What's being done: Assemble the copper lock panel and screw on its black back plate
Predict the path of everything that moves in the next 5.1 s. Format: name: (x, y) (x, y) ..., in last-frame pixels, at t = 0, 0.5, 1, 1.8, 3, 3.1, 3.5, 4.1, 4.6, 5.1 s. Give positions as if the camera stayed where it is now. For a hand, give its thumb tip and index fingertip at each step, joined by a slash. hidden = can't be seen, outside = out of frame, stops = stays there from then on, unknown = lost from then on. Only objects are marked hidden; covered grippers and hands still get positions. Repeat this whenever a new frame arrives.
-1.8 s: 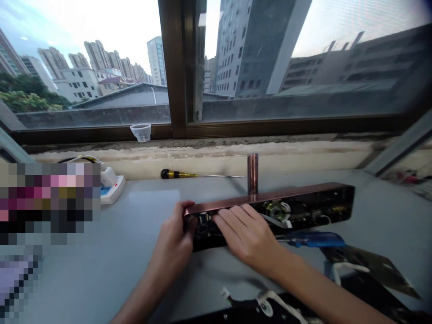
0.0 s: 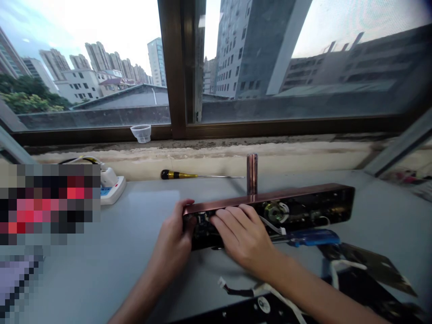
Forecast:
short thin gray connector wire: (269, 224) (269, 227) (270, 226) (268, 236) (269, 226) (269, 226) (269, 233) stops
right hand: (222, 225)/(212, 220) (223, 224)/(212, 219) (221, 223)/(211, 219) (223, 244)/(211, 225) (223, 230)/(213, 221) (223, 229)/(214, 221) (222, 232)/(213, 223) (222, 233)/(213, 224) (221, 231)/(213, 222) (216, 228)/(210, 222)

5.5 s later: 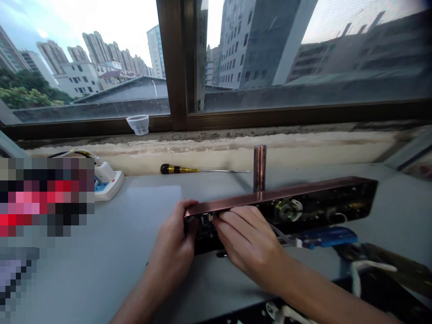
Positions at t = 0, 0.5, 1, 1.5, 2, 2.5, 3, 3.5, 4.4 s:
short thin gray connector wire: (281, 234) (283, 237) (279, 222) (282, 225) (281, 221) (283, 224) (288, 233) (218, 234) (218, 234)
left hand: (194, 217)/(200, 207) (194, 216)/(199, 207) (195, 216)/(200, 206) (196, 215)/(200, 206) (196, 216)/(200, 207) (195, 216)/(200, 207) (196, 216)/(201, 208) (203, 235)/(214, 231) (214, 240)/(222, 238)
right hand: (220, 225)/(214, 226) (225, 238)/(213, 222) (223, 225)/(215, 222) (222, 222)/(216, 225) (222, 222)/(215, 226) (225, 224)/(215, 221) (227, 228)/(219, 227) (232, 245)/(220, 239) (223, 235)/(218, 244)

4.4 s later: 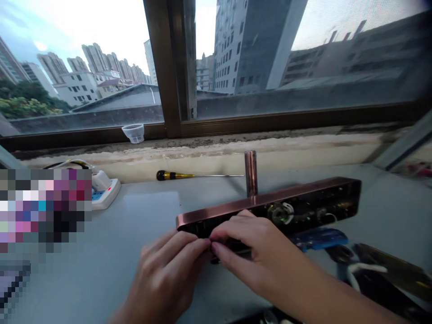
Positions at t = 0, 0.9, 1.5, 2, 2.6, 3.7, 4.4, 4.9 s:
short thin gray connector wire: (209, 241) (211, 229) (208, 227) hidden hidden (233, 251) (238, 243) (240, 241)
left hand: (205, 247)/(213, 244) (198, 241)/(192, 209) (196, 236)/(194, 210) (193, 239)/(194, 213) (193, 239)/(193, 210) (199, 225)/(205, 212) (235, 255)/(245, 262) (240, 250)/(248, 260)
right hand: (214, 241)/(210, 251) (216, 229)/(214, 239) (215, 232)/(211, 242) (216, 235)/(207, 240) (216, 231)/(210, 238) (258, 243)/(254, 251) (248, 234)/(246, 236) (248, 228)/(245, 236)

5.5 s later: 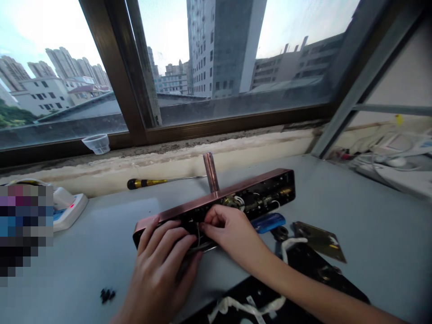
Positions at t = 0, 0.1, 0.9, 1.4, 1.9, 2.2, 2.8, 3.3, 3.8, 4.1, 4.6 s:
short thin gray connector wire: (198, 239) (198, 239) (199, 241) (192, 247) stops
left hand: (194, 249)/(200, 242) (193, 248)/(201, 244) (194, 248)/(199, 251) (156, 234)/(155, 209) (161, 233)/(160, 216) (161, 229)/(161, 218) stops
right hand: (202, 225)/(207, 231) (205, 226)/(207, 230) (203, 231)/(199, 238) (205, 229)/(201, 237) (203, 228)/(200, 237) (206, 230)/(201, 238) (203, 228)/(203, 241) (204, 231)/(202, 242) (201, 226)/(203, 234) (202, 228)/(200, 237) (207, 226)/(211, 231)

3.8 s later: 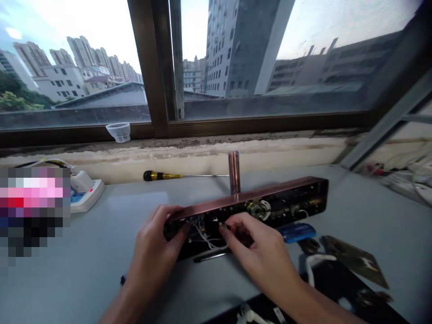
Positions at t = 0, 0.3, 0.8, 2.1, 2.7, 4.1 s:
short thin gray connector wire: (215, 248) (214, 248) (214, 247) (201, 247) stops
long white wrapped cable: (311, 274) (311, 274) (311, 274) (318, 252) (303, 252) (305, 270)
left hand: (185, 222)/(185, 213) (184, 222)/(184, 214) (184, 222)/(183, 213) (186, 227)/(183, 208) (186, 229)/(182, 212) (189, 233)/(183, 214)
right hand: (226, 225)/(227, 234) (227, 228)/(225, 236) (231, 226)/(236, 232) (216, 222)/(212, 229) (209, 225)/(206, 229) (208, 223)/(205, 226)

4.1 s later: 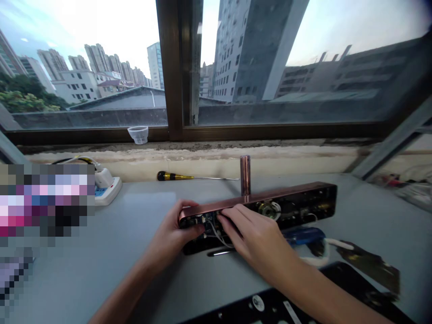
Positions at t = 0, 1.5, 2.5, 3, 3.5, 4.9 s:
copper lock panel: (259, 211) (248, 213) (234, 218) (227, 218) hidden (236, 219)
long white wrapped cable: (316, 261) (267, 234) stops
small dark round lock part: (317, 249) (317, 249) (317, 249) (317, 249) (307, 250) (253, 197)
left hand: (205, 227)/(199, 211) (170, 209)/(178, 204) unknown
right hand: (224, 218)/(220, 222) (335, 193)/(313, 184) (342, 189)/(319, 195) (406, 267)/(376, 272) (334, 253)/(326, 262) (264, 193)/(285, 204)

